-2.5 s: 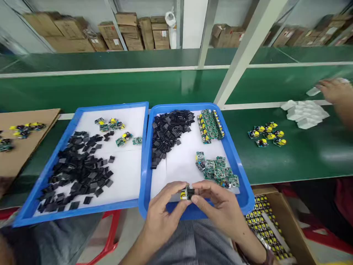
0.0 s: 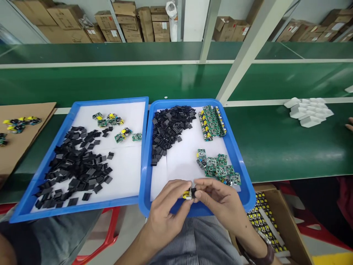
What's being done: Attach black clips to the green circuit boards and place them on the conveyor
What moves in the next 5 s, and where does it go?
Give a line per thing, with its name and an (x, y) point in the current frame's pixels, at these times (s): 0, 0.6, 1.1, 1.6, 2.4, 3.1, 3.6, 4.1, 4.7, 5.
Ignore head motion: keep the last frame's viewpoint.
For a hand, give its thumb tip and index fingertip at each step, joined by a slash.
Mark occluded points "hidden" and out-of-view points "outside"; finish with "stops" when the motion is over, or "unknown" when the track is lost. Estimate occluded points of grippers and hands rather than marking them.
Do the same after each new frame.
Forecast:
green circuit board with yellow transformer: (188, 194) (184, 193) (220, 178) (274, 139) (276, 144) stops
green circuit board with yellow transformer: (202, 162) (202, 162) (202, 162) (202, 162) (190, 174) (179, 186) (185, 182) (193, 186) (186, 194) (184, 193)
small black plastic clip: hidden hidden hidden hidden (177, 139) (184, 146) (202, 186) (197, 185) (190, 192) (188, 190)
left hand: (187, 200)/(193, 185) (184, 199)/(188, 184) (199, 196)/(197, 172) (182, 176)/(204, 160) (178, 191)/(187, 187) (174, 189)/(187, 177) (182, 187)/(185, 172) (182, 189)/(189, 176) (182, 197)/(186, 176) (185, 202)/(189, 180)
right hand: (197, 195)/(194, 186) (193, 207)/(187, 195) (225, 179)/(221, 174) (278, 129)/(275, 128) (180, 139)/(180, 142) (186, 145)/(180, 144) (208, 187)/(206, 187) (201, 187)/(199, 184) (196, 196)/(191, 194) (194, 194)/(189, 191)

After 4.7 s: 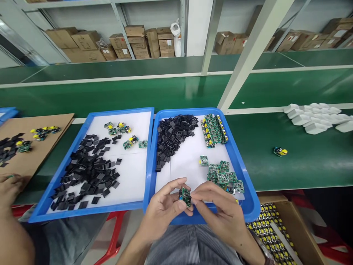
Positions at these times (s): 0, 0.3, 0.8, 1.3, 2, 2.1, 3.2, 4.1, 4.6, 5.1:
left hand: (184, 202)/(187, 182) (187, 207)/(190, 186) (188, 205)/(189, 190) (188, 204)/(190, 190) (189, 203)/(189, 187) (191, 203)/(191, 188) (190, 207)/(191, 188) (191, 206)/(195, 190) (192, 207)/(198, 192) (189, 211)/(193, 193)
right hand: (197, 201)/(191, 199) (195, 200)/(190, 195) (195, 198)/(190, 198) (194, 197)/(192, 197) (194, 198)/(190, 196) (196, 200)/(189, 198) (198, 203)/(193, 196) (198, 200)/(195, 193) (198, 198)/(195, 203) (199, 208)/(195, 191)

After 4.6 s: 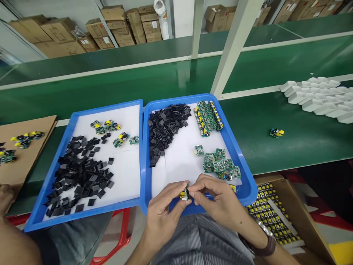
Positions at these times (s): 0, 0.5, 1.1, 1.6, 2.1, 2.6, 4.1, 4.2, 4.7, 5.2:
green circuit board with yellow transformer: (184, 195) (182, 195) (185, 200) (209, 184) (273, 136) (280, 138) stops
green circuit board with yellow transformer: (199, 150) (199, 150) (199, 150) (199, 150) (199, 150) (189, 168) (171, 181) (171, 181) (178, 183) (182, 189)
left hand: (188, 200)/(191, 185) (184, 205)/(186, 188) (185, 207)/(190, 190) (195, 195)/(193, 174) (190, 163)/(196, 152) (185, 178)/(196, 172) (190, 196)/(198, 193) (190, 196)/(198, 195) (178, 188)/(180, 172) (184, 196)/(180, 183)
right hand: (193, 192)/(189, 197) (193, 202)/(188, 185) (187, 204)/(186, 189) (212, 188)/(210, 173) (266, 132)/(270, 122) (235, 133)/(232, 125) (197, 194)/(196, 194) (198, 194)/(198, 195) (200, 190)/(198, 188) (191, 193)/(191, 192)

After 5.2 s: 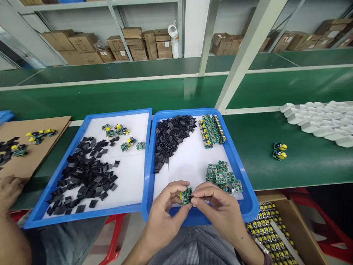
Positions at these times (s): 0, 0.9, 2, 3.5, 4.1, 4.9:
green circuit board with yellow transformer: (186, 196) (188, 199) (187, 199) (192, 207) (246, 170) (264, 156)
left hand: (187, 204)/(184, 189) (189, 209)/(192, 195) (185, 205)/(191, 194) (191, 218)/(197, 199) (204, 196)/(206, 177) (197, 181)/(207, 174)
right hand: (195, 201)/(195, 199) (195, 202)/(195, 203) (194, 200)/(194, 203) (194, 212)/(197, 201) (252, 170)/(248, 162) (246, 142)/(247, 132)

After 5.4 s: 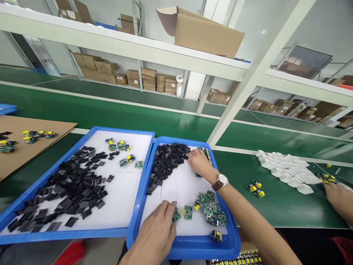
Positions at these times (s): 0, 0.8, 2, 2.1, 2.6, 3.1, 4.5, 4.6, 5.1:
green circuit board with yellow transformer: (175, 214) (175, 217) (182, 214) (188, 218) (187, 220) (185, 224) (185, 229) stops
small black plastic clip: (188, 155) (180, 205) (195, 220) (193, 218) (191, 222) (188, 222) hidden hidden (192, 229)
left hand: (170, 221)/(177, 205) (174, 212)/(180, 205) (179, 224)/(187, 201) (182, 231)/(188, 207) (184, 231)/(186, 211) (181, 233)/(189, 215) (182, 239)/(193, 219) stops
right hand: (188, 160)/(187, 158) (182, 210)/(180, 204) (199, 223)/(197, 219) (196, 223)/(196, 219) (194, 230)/(193, 223) (192, 226)/(189, 226) (191, 228)/(189, 232) (191, 227)/(189, 233) (195, 233)/(194, 227)

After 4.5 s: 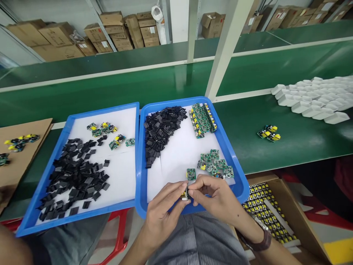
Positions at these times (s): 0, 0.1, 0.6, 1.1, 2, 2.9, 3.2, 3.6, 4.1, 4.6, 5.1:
green circuit board with yellow transformer: (185, 194) (186, 194) (186, 194) (182, 193) (181, 195) (184, 196) (185, 194) (186, 199) (186, 200) (186, 203) (189, 202)
left hand: (184, 201)/(190, 187) (184, 201)/(190, 186) (185, 201)/(191, 186) (182, 200)/(186, 186) (180, 199)/(182, 189) (181, 201)/(188, 189) (183, 200)/(188, 186) (186, 203)/(191, 189) (186, 204)/(187, 190) (188, 206)/(188, 189) (187, 202)/(190, 190)
right hand: (190, 192)/(189, 195) (191, 191)/(189, 196) (194, 197)/(192, 191) (188, 194)/(189, 193) (189, 197)/(188, 195) (191, 197)/(188, 200) (189, 192)/(187, 193) (192, 196)/(193, 195) (192, 196)/(191, 196) (194, 198)/(190, 197) (196, 198)/(193, 198)

